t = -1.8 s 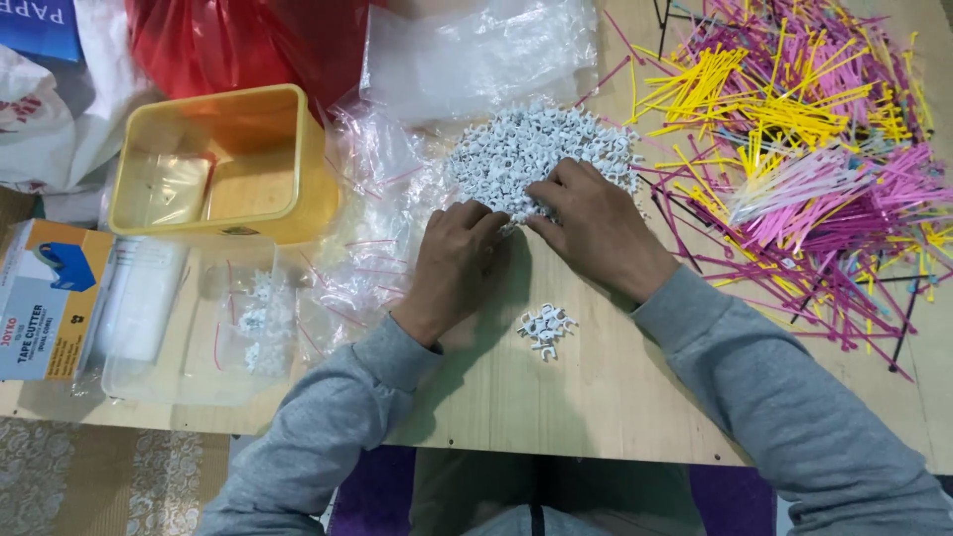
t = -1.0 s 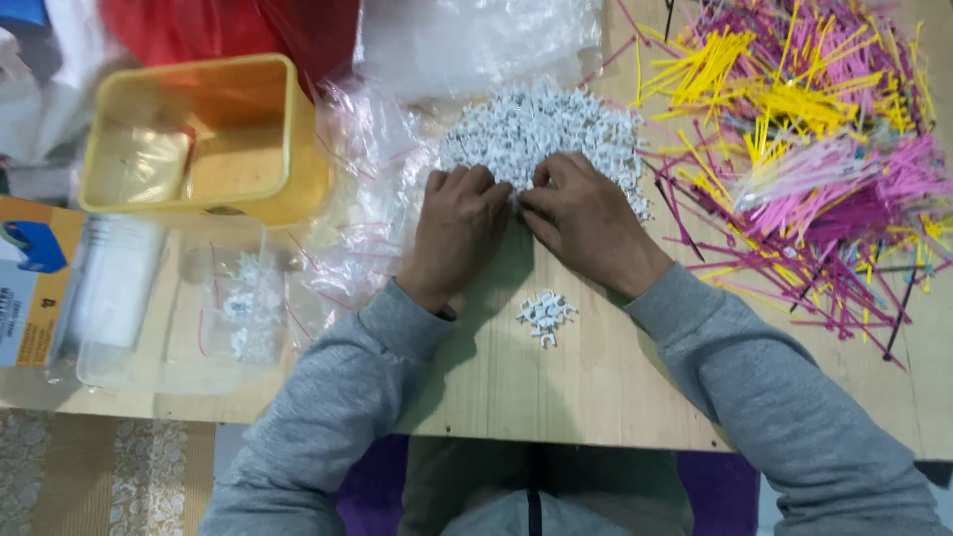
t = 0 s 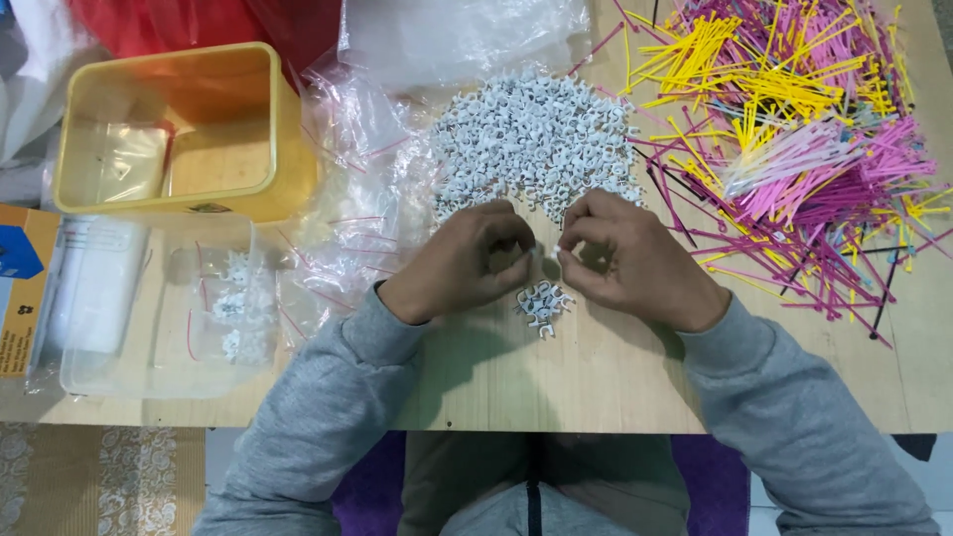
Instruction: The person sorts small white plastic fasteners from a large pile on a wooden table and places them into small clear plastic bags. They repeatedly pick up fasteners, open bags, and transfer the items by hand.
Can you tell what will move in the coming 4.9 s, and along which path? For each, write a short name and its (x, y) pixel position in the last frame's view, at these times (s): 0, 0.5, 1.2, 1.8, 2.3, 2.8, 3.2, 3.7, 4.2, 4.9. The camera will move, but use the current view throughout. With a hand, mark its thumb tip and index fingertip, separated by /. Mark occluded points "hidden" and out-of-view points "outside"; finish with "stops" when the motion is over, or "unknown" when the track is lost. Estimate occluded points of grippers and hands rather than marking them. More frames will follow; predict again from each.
left hand: (533, 259)/(531, 254) (523, 231)/(527, 217) (517, 188)/(525, 184) (537, 269)/(545, 262) (523, 348)/(533, 236) (549, 331)/(546, 275) (432, 233)/(440, 215) (465, 226)/(472, 218) (460, 216)/(467, 206) (529, 274)/(539, 267)
right hand: (557, 257)/(563, 256) (573, 229)/(573, 217) (553, 188)/(549, 182) (561, 275)/(556, 276) (572, 326)/(561, 275) (567, 305)/(561, 282) (556, 233)/(544, 229) (539, 236)/(535, 228) (542, 236)/(536, 230) (559, 295)/(548, 248)

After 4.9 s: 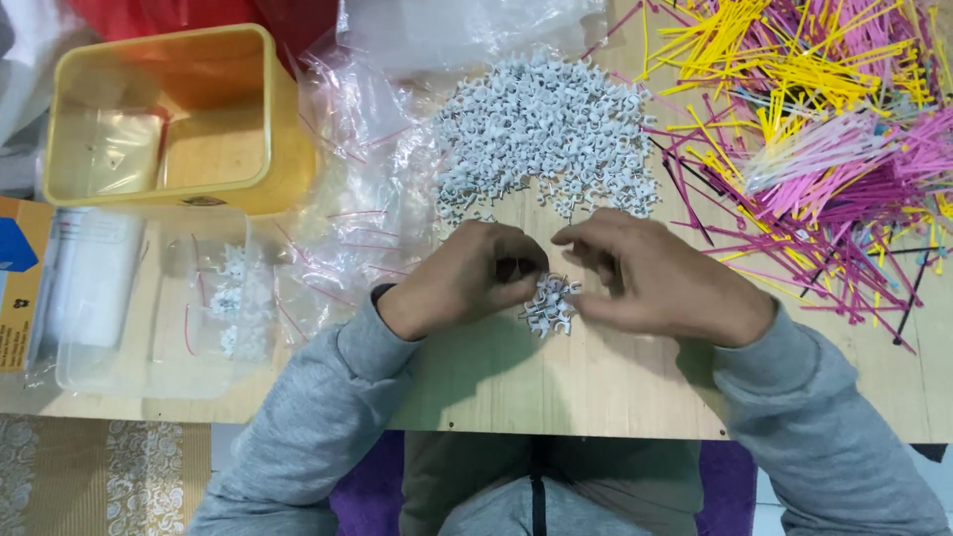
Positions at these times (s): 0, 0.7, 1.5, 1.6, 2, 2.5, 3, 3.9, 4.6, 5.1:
small clear zip bag with red seal: hidden hidden (402, 253) (402, 257) (411, 260) (511, 219) (507, 228) (501, 252) (495, 260) (509, 250)
left hand: (539, 276)/(550, 268) (526, 251)/(524, 247) (358, 223)/(348, 196) (359, 216)/(349, 195) (370, 162)/(369, 134) (538, 224)/(526, 147) (537, 245)/(524, 175) (535, 262)/(527, 201) (539, 277)/(532, 206) (543, 268)/(538, 202)
right hand: (571, 299)/(560, 248) (535, 306)/(543, 242) (425, 289)/(425, 251) (426, 278)/(430, 263) (438, 247)/(419, 240) (540, 207)/(529, 202) (534, 200)/(526, 217) (534, 237)/(527, 237) (507, 284)/(507, 261) (540, 380)/(537, 305)

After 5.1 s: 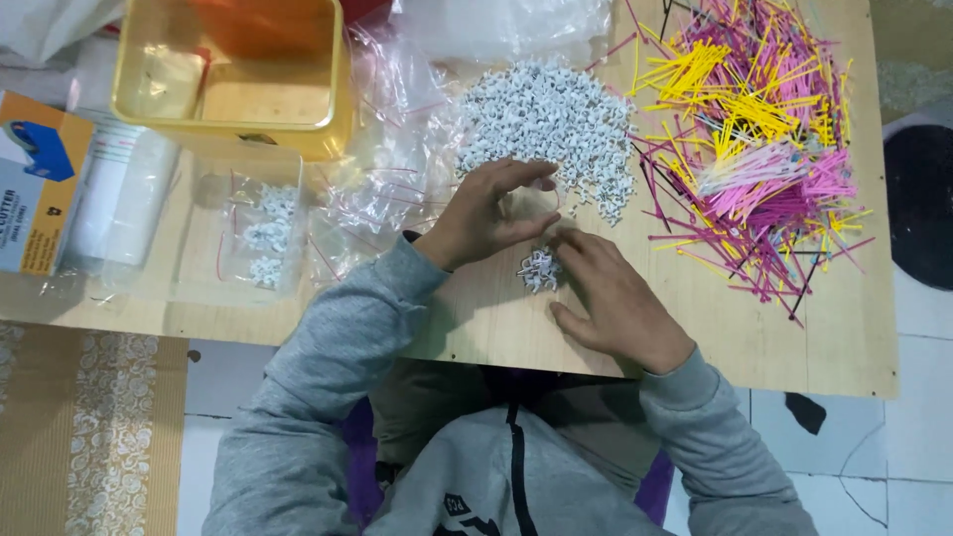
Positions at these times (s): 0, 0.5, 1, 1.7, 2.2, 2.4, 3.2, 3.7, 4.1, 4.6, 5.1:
small clear zip bag with red seal: (532, 203) (535, 209) (537, 213) (539, 217) (538, 204) (536, 206) (539, 212) (548, 220) (542, 221) (545, 217) (544, 214)
small bunch of white plastic clips: (539, 270) (532, 269) (542, 271) (542, 271) (533, 266) (541, 259) (551, 262) (567, 272) (567, 272) (567, 272) (563, 255)
left hand: (556, 220)/(561, 165) (553, 229)/(565, 171) (553, 232)/(569, 179) (556, 238)/(571, 187) (553, 221)/(561, 169) (555, 224)/(564, 170) (550, 232)/(567, 177) (555, 240)/(575, 188) (557, 242)/(574, 185) (556, 238)/(575, 187) (558, 233)/(572, 183)
right hand: (546, 306)/(548, 250) (543, 271)/(534, 267) (569, 257)/(563, 243) (585, 207)/(582, 191) (503, 290)/(517, 277) (527, 279)/(541, 283) (552, 263)/(539, 258) (584, 225)/(572, 204) (566, 204)/(558, 187) (585, 211)/(574, 197) (574, 283)/(555, 260)

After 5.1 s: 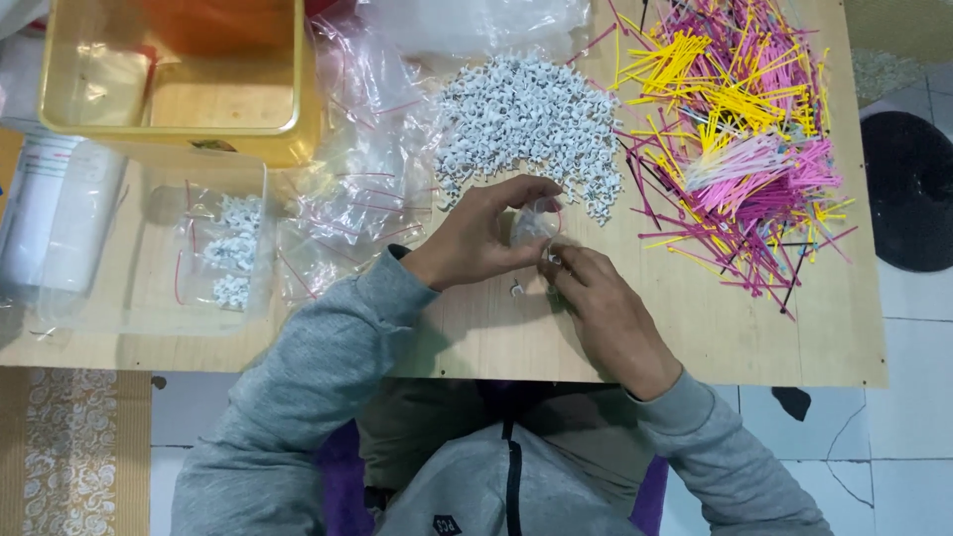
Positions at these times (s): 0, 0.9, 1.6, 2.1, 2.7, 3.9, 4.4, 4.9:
small bunch of white plastic clips: (552, 265) (538, 236) (539, 226) (539, 228) (537, 230) (533, 219) stops
right hand: (565, 294)/(543, 270) (589, 222)/(581, 210) (557, 296)/(538, 271) (571, 273)/(558, 266) (572, 215)/(564, 203) (541, 287)/(537, 281) (590, 240)/(583, 220) (563, 211)/(544, 191)

